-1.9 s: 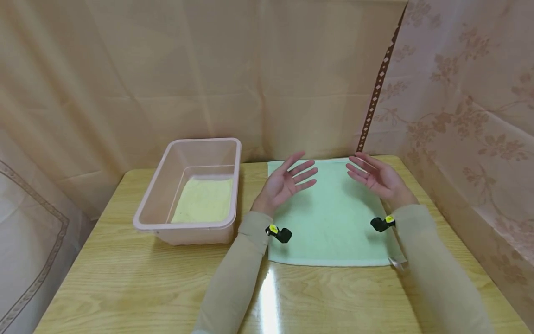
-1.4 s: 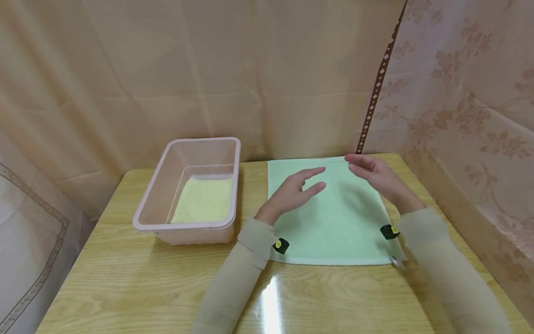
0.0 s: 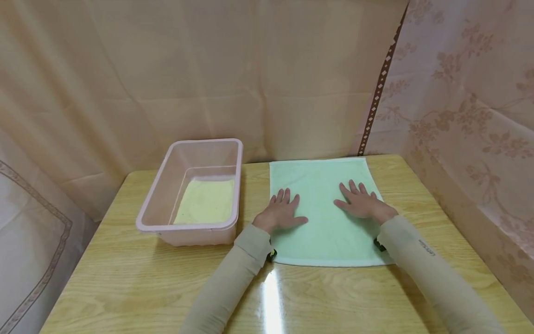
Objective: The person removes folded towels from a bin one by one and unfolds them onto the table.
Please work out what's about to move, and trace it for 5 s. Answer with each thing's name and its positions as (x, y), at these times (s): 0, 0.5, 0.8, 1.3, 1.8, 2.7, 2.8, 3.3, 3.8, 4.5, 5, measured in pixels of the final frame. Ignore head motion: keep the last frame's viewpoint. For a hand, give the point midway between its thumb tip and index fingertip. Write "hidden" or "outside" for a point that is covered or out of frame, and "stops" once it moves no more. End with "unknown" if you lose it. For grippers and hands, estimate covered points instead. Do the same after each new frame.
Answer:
mint green towel: (328, 206) (331, 208) (336, 209) (352, 211) (365, 210) (374, 209) stops
right hand: (338, 192) (342, 192) (347, 193) (362, 193) (375, 191) (385, 191) (385, 191) (386, 190) (386, 188) (385, 182) unknown

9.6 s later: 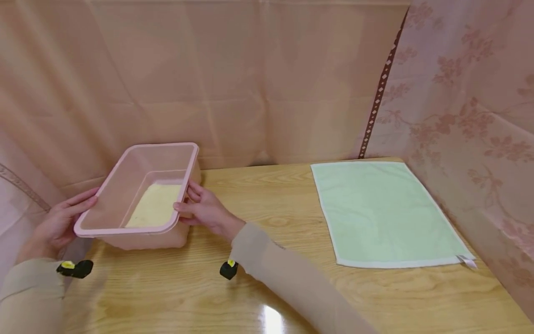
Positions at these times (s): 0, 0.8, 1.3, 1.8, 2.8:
left hand: (98, 195) (91, 194) (91, 193) (91, 180) unknown

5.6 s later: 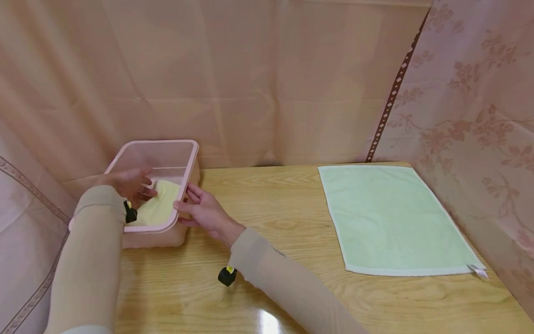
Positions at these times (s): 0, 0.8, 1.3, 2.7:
left hand: (153, 177) (165, 194) (163, 193) unknown

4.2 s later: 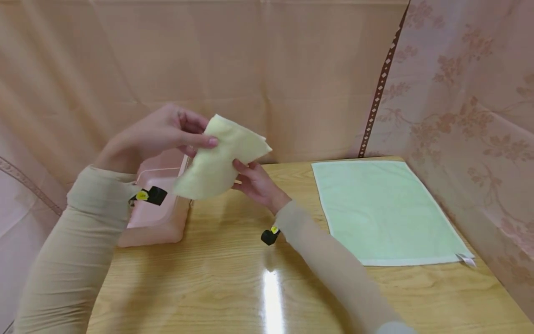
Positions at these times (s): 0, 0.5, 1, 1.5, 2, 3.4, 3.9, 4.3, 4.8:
pale yellow towel: (222, 156) (263, 152) (282, 166) (284, 173) (285, 174) (286, 178) (292, 186) stops
left hand: (219, 142) (241, 132) (263, 163) (265, 168) (265, 168) (266, 171) (280, 169) (313, 179) (321, 188)
right hand: (235, 158) (278, 146) (294, 156) (302, 162) (306, 165) (309, 169) (314, 174) stops

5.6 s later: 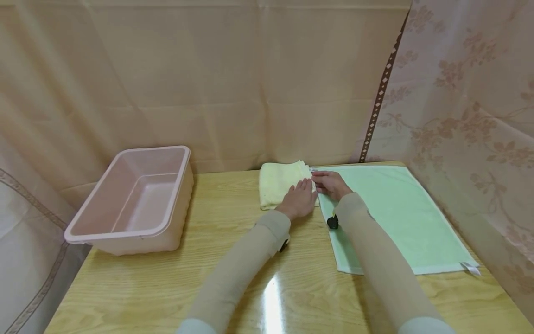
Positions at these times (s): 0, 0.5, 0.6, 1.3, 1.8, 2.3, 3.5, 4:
pale yellow towel: (286, 186) (287, 185) (287, 185) (281, 184) (264, 186) (262, 190) (261, 186) hidden
left hand: (314, 185) (308, 175) (305, 173) (257, 158) (221, 168) (204, 190) (203, 168) unknown
right hand: (314, 176) (313, 176) (313, 176) (312, 176) (312, 176) (312, 176) (317, 166) unknown

